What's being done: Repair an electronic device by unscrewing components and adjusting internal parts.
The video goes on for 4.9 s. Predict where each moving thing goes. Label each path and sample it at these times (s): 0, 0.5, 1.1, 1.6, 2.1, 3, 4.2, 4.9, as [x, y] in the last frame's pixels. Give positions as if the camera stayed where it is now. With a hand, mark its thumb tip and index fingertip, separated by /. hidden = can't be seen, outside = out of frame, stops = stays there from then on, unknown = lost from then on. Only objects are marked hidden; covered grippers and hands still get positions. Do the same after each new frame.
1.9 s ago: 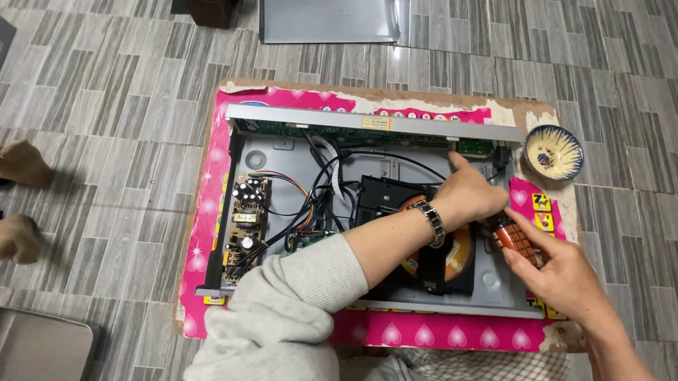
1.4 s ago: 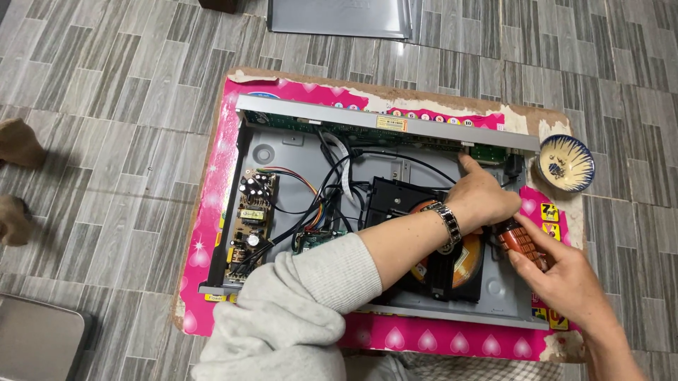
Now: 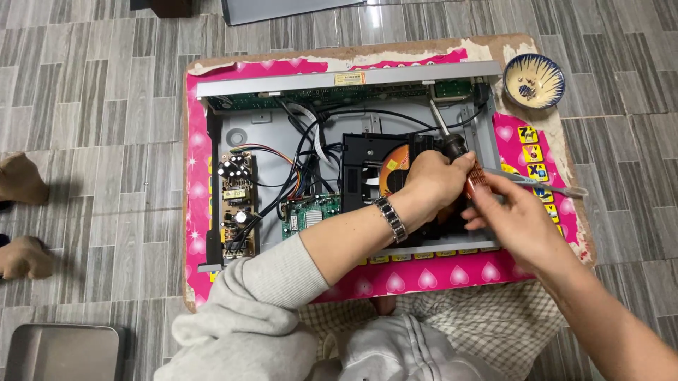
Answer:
orange and black screwdriver: [464, 163] [465, 164] [469, 160] [472, 149] [470, 155] [475, 157] stops
left hand: [470, 157]/[458, 188] [470, 161]/[458, 192] [483, 164]/[469, 195] [492, 154]/[485, 189] [486, 161]/[475, 196] [477, 151]/[470, 188] [484, 164]/[474, 168] [451, 139]/[465, 116]
right hand: [480, 193]/[477, 175] [484, 205]/[491, 180] [484, 207]/[502, 171] [472, 213]/[501, 181] [482, 204]/[504, 181] [489, 204]/[507, 176] [492, 205]/[513, 159] [488, 186]/[502, 153]

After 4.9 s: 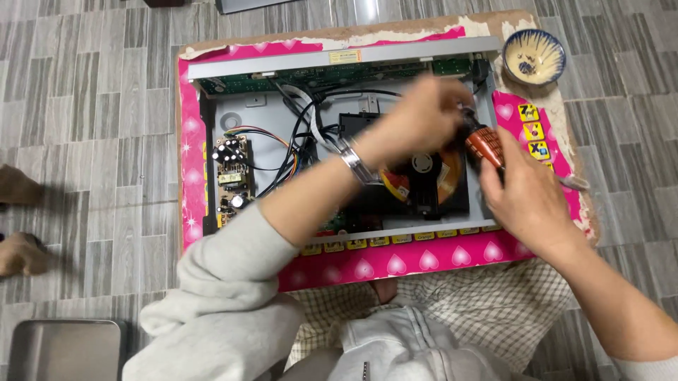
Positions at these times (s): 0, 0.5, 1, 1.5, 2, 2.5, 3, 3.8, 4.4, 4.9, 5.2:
orange and black screwdriver: [476, 133] [473, 125] [479, 121] [482, 118] [481, 120] [483, 113] [484, 117] [487, 118] [553, 132] [603, 107] [629, 93]
left hand: [450, 121]/[463, 97] [406, 51]/[412, 45] [403, 66]/[414, 42] [405, 63]/[415, 42] [403, 65]/[418, 38] [402, 62]/[407, 46] [403, 62]/[406, 48] [405, 64]/[414, 40] [407, 60]/[419, 32] [412, 61]/[422, 36] [407, 67]/[418, 43]
right hand: [489, 168]/[503, 133] [475, 150]/[504, 136] [488, 136]/[495, 126] [494, 148]/[501, 110] [488, 146]/[503, 111] [508, 133]/[520, 116] [497, 144]/[515, 115] [495, 147]/[511, 116] [558, 166]/[584, 133] [611, 138]/[637, 104] [662, 114]/[650, 88]

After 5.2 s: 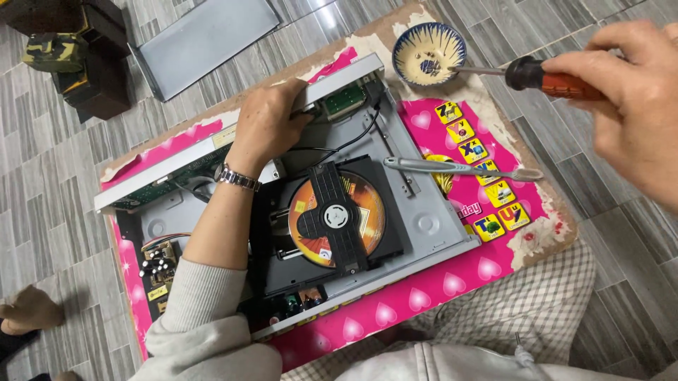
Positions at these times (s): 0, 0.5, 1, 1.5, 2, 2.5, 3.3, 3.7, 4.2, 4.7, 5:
orange and black screwdriver: [539, 76] [612, 119] outside [628, 168] [532, 234] [528, 260] [473, 278] [486, 234] [431, 158] [416, 144] [409, 140]
small metal screw: hidden hidden hidden hidden [383, 227] [368, 255] [348, 240] [360, 169] [339, 111] [335, 106] [334, 106]
left hand: [303, 121]/[302, 96] [397, 51]/[403, 48] [436, 18]/[431, 22] [446, 36]/[454, 29] [371, 226]/[380, 225] [362, 257]/[368, 253] [340, 248]/[344, 224] [310, 157]/[308, 126] [318, 88]/[302, 63] [326, 87]/[307, 72] [325, 90]/[307, 77]
right hand: [588, 89]/[559, 66] [627, 160]/[662, 106] outside [639, 210]/[677, 163] [560, 267]/[572, 223] [550, 290]/[565, 248] [493, 319]/[493, 266] [506, 276]/[513, 225] [453, 189]/[455, 146] [438, 177]/[434, 135] [431, 172]/[425, 130]

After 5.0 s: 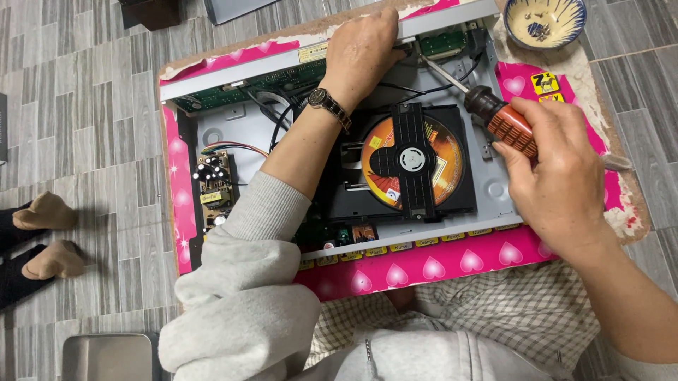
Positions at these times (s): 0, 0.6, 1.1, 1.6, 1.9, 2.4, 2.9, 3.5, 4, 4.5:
orange and black screwdriver: [493, 110] [481, 108] [481, 107] [477, 106] [472, 112] [463, 118] [457, 121] [459, 119] [465, 128] [462, 128]
left hand: [396, 48]/[384, 28] [397, 48]/[388, 17] [395, 51]/[391, 17] [397, 50]/[391, 25] [397, 49]/[389, 29] [395, 48]/[389, 16] [396, 50]/[386, 29] [410, 60]/[415, 29] [482, 153]/[482, 140] [485, 148]/[496, 119]
right hand: [505, 148]/[517, 101] [497, 143]/[506, 100] [496, 144]/[505, 97] [491, 141]/[500, 98] [477, 142]/[511, 101] [471, 146]/[497, 118] [472, 147]/[490, 124] [510, 120]/[475, 130] [521, 123]/[494, 136] [502, 171]/[512, 151]

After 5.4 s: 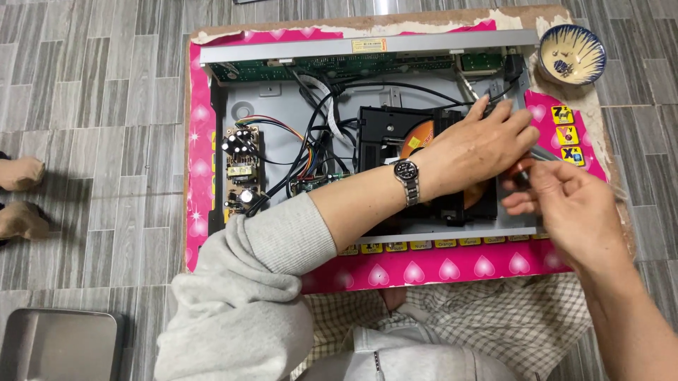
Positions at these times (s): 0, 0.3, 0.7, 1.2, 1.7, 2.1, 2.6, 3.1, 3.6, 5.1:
orange and black screwdriver: [498, 133] [501, 129] [503, 130] [500, 132] [503, 125] [506, 126] [502, 133] [499, 130] [505, 129] [493, 120]
left hand: [517, 151]/[523, 135] [515, 150]/[527, 132] [516, 144]/[525, 126] [521, 147]/[522, 129] [523, 143]/[528, 122] [529, 147]/[534, 122] [526, 148]/[525, 132] [526, 141]/[530, 122] [523, 141]/[525, 133] [458, 18]/[431, 40]
right hand: [525, 179]/[529, 168] [519, 178]/[534, 162] [528, 166]/[530, 150] [512, 175]/[536, 138] [515, 174]/[535, 155] [523, 174]/[542, 156] [520, 176]/[536, 168] [516, 171]/[541, 143] [528, 175]/[551, 157] [526, 152]/[524, 110]

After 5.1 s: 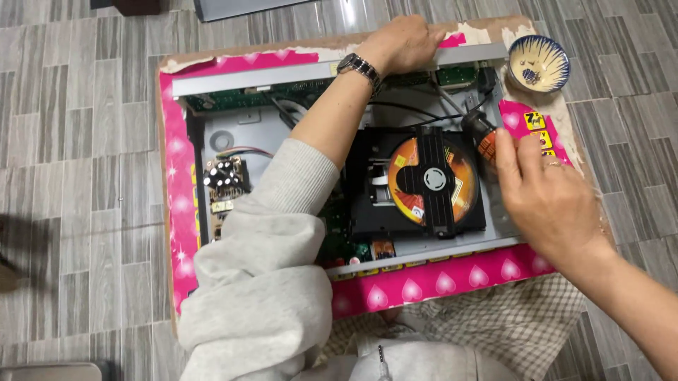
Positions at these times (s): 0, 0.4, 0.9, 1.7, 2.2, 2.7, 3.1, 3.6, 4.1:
orange and black screwdriver: [483, 131] [491, 139] [486, 132] [492, 130] [493, 129] [497, 128] stops
left hand: [441, 31]/[416, 52] [438, 36]/[414, 60] [432, 42]/[411, 69] [413, 74]/[415, 61] [412, 75]/[413, 59] stops
right hand: [517, 160]/[513, 121] [513, 160]/[521, 154] [513, 155]/[516, 138] [503, 151]/[519, 130] [503, 153]/[526, 133] [504, 160]/[522, 132] [511, 164]/[523, 125] [511, 155]/[519, 122] [528, 153]/[549, 125]

